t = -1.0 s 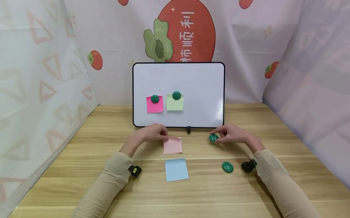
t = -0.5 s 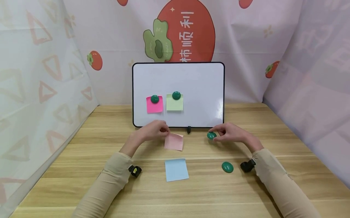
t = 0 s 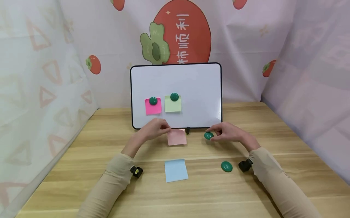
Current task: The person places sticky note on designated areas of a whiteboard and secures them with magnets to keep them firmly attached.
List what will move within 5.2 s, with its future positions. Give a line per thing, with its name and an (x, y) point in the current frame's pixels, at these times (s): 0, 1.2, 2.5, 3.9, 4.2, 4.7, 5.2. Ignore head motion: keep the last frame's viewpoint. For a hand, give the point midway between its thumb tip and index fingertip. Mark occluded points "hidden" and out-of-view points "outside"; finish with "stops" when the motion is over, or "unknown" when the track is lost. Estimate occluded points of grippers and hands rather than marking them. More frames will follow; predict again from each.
light pink sticky note: (177, 137) (190, 112) (192, 103) stops
round green magnet: (209, 136) (208, 136) (205, 132) (197, 101) (194, 96) (192, 94) (191, 94)
left hand: (170, 131) (185, 107) (187, 98) stops
right hand: (209, 137) (208, 138) (205, 135) (197, 102) (194, 97) (192, 94) (192, 94)

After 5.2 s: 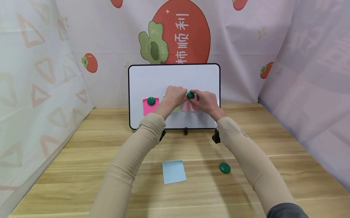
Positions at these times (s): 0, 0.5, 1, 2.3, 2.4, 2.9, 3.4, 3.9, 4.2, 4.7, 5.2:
light blue sticky note: (174, 172) (174, 172) (174, 172) (174, 172) (174, 172) (174, 172) (174, 172) (174, 172) (175, 172) (174, 169) (178, 161)
left hand: (184, 96) (183, 96) (182, 97) (177, 115) (176, 117) (168, 130) (168, 144) (167, 164) (166, 166) (163, 165) (165, 161)
right hand: (191, 95) (191, 95) (191, 96) (201, 117) (202, 119) (205, 129) (208, 137) (212, 143) (212, 147) (214, 153) (218, 160)

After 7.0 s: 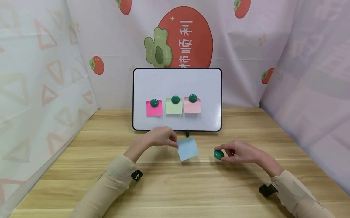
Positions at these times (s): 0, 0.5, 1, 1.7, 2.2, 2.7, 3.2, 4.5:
light blue sticky note: (188, 149) (194, 139) (199, 130) (205, 116) (212, 106) (213, 105) (211, 105) (209, 105)
round green magnet: (219, 154) (217, 149) (216, 142) (212, 139) (212, 141) (212, 137) (212, 125) (211, 99)
left hand: (176, 148) (184, 137) (190, 127) (199, 110) (203, 102) (205, 100) stops
right hand: (219, 156) (217, 152) (217, 145) (213, 142) (212, 143) (212, 140) (213, 128) (211, 99)

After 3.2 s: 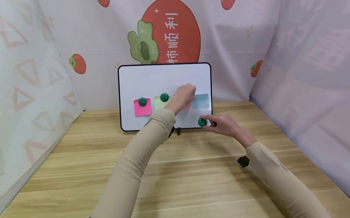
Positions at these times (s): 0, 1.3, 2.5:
round green magnet: (202, 122) (201, 95) (202, 95)
right hand: (203, 124) (201, 95) (202, 95)

